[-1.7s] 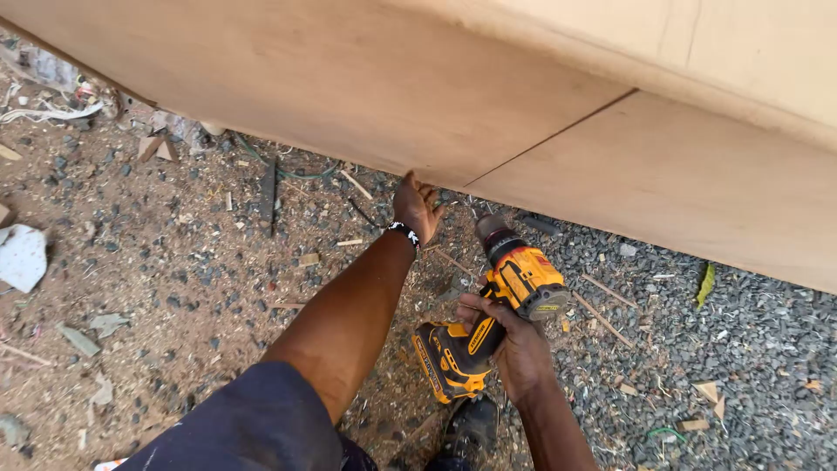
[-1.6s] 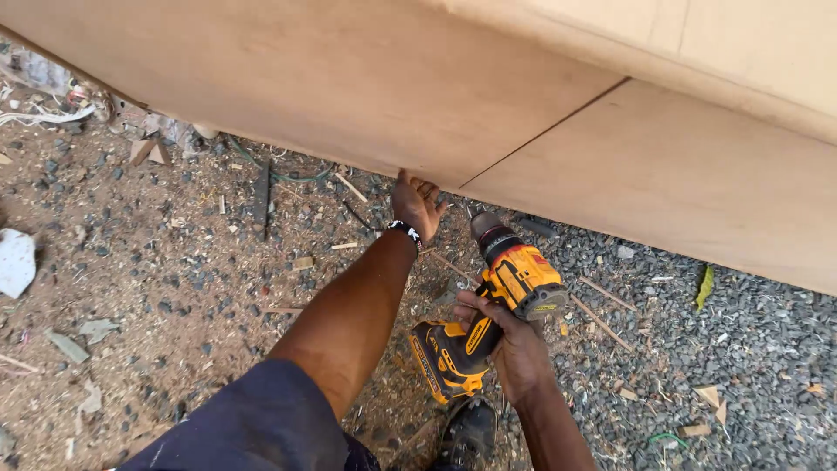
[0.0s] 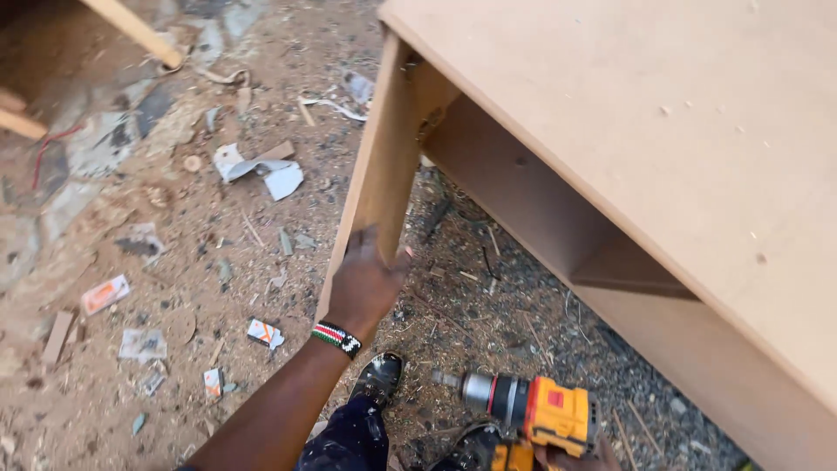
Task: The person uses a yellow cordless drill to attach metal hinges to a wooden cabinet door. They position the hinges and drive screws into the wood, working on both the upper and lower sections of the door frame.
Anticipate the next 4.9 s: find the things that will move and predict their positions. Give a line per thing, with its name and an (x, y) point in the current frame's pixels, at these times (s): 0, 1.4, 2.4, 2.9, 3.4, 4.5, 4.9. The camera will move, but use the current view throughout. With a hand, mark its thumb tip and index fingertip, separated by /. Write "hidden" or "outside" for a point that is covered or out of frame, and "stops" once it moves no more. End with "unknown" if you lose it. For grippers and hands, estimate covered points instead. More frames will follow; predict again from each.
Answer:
yellow cordless drill: (539, 421) (475, 161) (468, 150) (468, 126) (465, 120) (465, 126) (462, 119)
wooden cabinet door: (377, 177) (273, 208) (299, 176) (308, 175) (307, 172) (308, 177) (311, 177)
left hand: (407, 250)/(376, 226) (323, 116)/(313, 93) (366, 110)/(359, 95) (388, 102)/(384, 89) (386, 100)/(384, 89) (406, 96)/(400, 77) (407, 94)/(403, 76)
right hand: (554, 444)/(538, 430) (458, 172)/(458, 154) (451, 157)/(451, 138) (446, 135)/(447, 113) (447, 131)/(444, 110) (446, 135)/(443, 124) (443, 128)/(438, 117)

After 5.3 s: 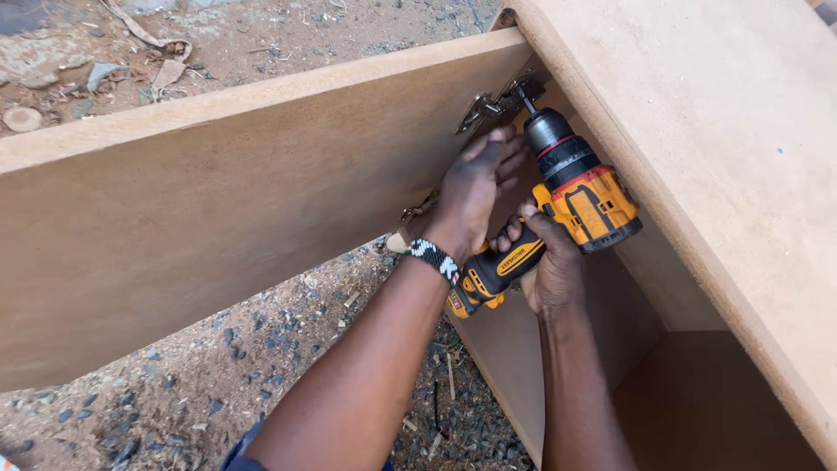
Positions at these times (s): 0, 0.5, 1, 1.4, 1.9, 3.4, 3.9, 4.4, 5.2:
yellow cordless drill: (558, 212) (573, 214) (549, 218) (545, 222) (553, 215) (556, 217) (562, 221) (562, 226) (568, 223)
wooden cabinet door: (255, 216) (270, 219) (277, 228) (272, 231) (263, 252) (270, 224) (255, 244) (247, 264) (273, 252)
left hand: (500, 132)/(513, 124) (507, 107)/(527, 114) (506, 109)/(526, 121) (510, 127)/(525, 134) (521, 125)/(532, 120) (515, 125)/(535, 139) (516, 130)/(524, 130) (528, 132)/(531, 132) (525, 128)/(536, 138)
right hand: (525, 213)/(520, 212) (534, 211)/(542, 215) (527, 203)/(511, 215) (513, 213)/(500, 231) (529, 202)/(508, 217) (540, 212)/(514, 203) (527, 216)/(520, 213) (529, 218)/(526, 224) (535, 218)/(526, 207)

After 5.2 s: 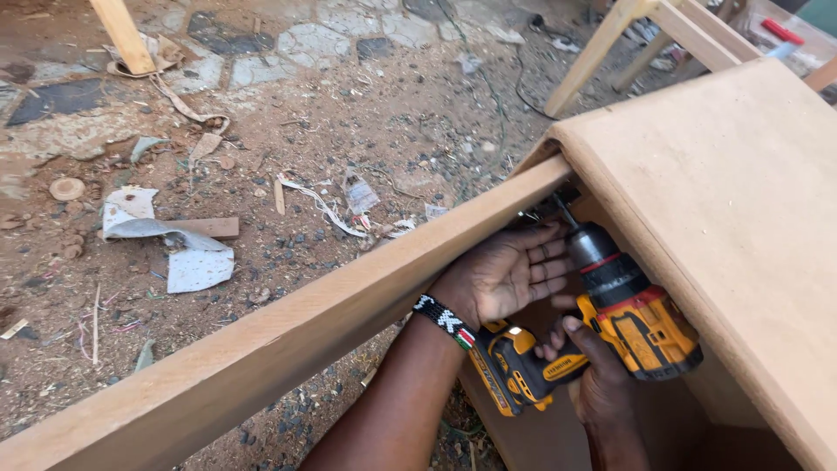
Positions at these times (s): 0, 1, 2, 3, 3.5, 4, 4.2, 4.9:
yellow cordless drill: (605, 327) (607, 338) (643, 388) outside outside outside (594, 456) (578, 358)
wooden cabinet door: (294, 347) (275, 338) (256, 375) (331, 368) (351, 404) (342, 401) (332, 389) (289, 304)
left hand: (556, 227)/(566, 234) (546, 217)/(554, 214) (579, 218)/(588, 217) (571, 419)/(587, 418) outside (609, 430)/(598, 435) (566, 392)/(574, 411) (508, 281)/(521, 293)
right hand: (569, 320)/(558, 305) (568, 326)/(562, 310) (601, 369)/(592, 349) unknown

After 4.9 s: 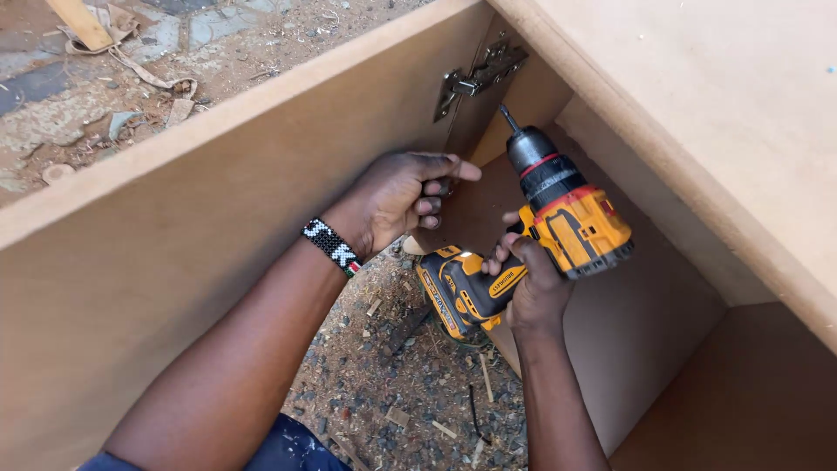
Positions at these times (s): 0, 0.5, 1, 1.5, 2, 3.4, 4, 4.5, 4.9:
yellow cordless drill: (549, 238) (556, 266) (535, 229) (538, 219) (546, 208) (538, 213) (565, 227) (557, 196) (549, 189)
wooden cabinet door: (222, 216) (221, 192) (208, 226) (211, 230) (197, 224) (184, 245) (204, 310) (222, 279) (233, 270)
left hand: (457, 163)/(476, 176) (449, 159)/(460, 176) (455, 117)/(429, 154) (466, 118)/(443, 144) (476, 123)/(483, 121) (476, 96)/(477, 107) (486, 102)/(489, 113) (469, 125)/(477, 128) (475, 122)/(493, 115)
right hand: (507, 243)/(505, 222) (519, 271)/(518, 252) (503, 236)/(497, 220) (508, 225)/(501, 212) (510, 212)/(513, 216) (511, 218)/(510, 225) (529, 227)/(524, 215) (521, 194)/(512, 196) (515, 193)/(505, 182)

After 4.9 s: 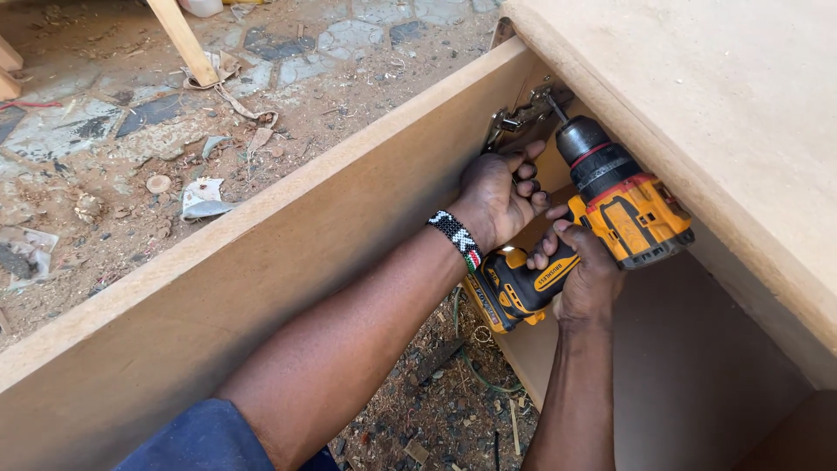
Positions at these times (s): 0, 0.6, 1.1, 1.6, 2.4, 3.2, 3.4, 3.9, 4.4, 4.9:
yellow cordless drill: (595, 225) (607, 218) (606, 214) (612, 221) (612, 241) (613, 301) (592, 253) (576, 246) stops
wooden cabinet door: (281, 275) (305, 269) (354, 273) (334, 272) (308, 210) (311, 200) (291, 182) (287, 185) (293, 189) (293, 189)
left hand: (523, 156)/(542, 151) (549, 123)/(552, 124) (555, 105)/(551, 129) (553, 94)/(544, 130) (555, 104)/(546, 141) (530, 188)/(532, 215) (519, 133)/(513, 205) (504, 106)/(536, 164) (507, 112)/(541, 157) (508, 115)/(545, 152)
right hand: (558, 226)/(549, 215) (568, 217)/(559, 216) (569, 207)/(557, 235) (575, 215)/(564, 226) (571, 234)/(565, 219) (561, 288)/(559, 297) (547, 242)/(543, 254) (533, 236)/(537, 223) stops

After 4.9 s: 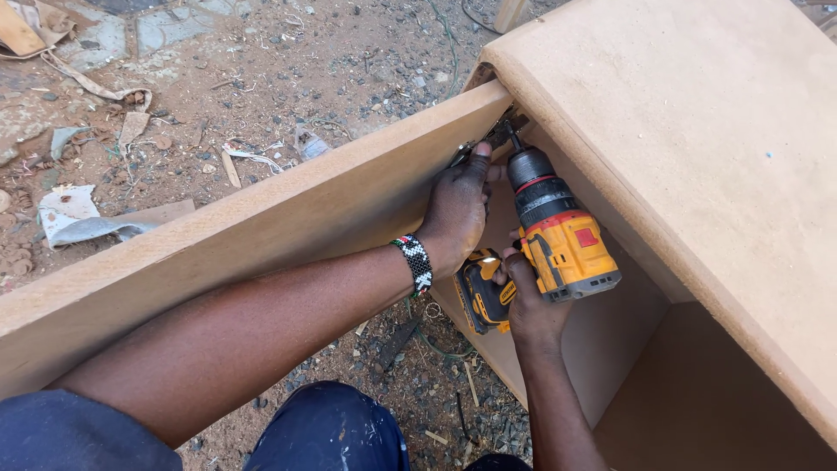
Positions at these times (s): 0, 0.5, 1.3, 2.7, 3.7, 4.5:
yellow cordless drill: (548, 258) (553, 257) (538, 261) (527, 357) (681, 422) (634, 353)
wooden cabinet door: (262, 238) (254, 243) (247, 243) (262, 239) (192, 333) (181, 366)
left hand: (484, 147)/(515, 177) (487, 146)/(515, 167) (487, 164)/(494, 199) (448, 244)/(448, 274) (361, 304)/(352, 305) (371, 290)/(367, 300)
right hand: (510, 252)/(513, 238) (512, 251)/(514, 246) (502, 253)/(501, 256) (501, 371)/(497, 354) (655, 447)/(638, 428) (613, 373)/(598, 361)

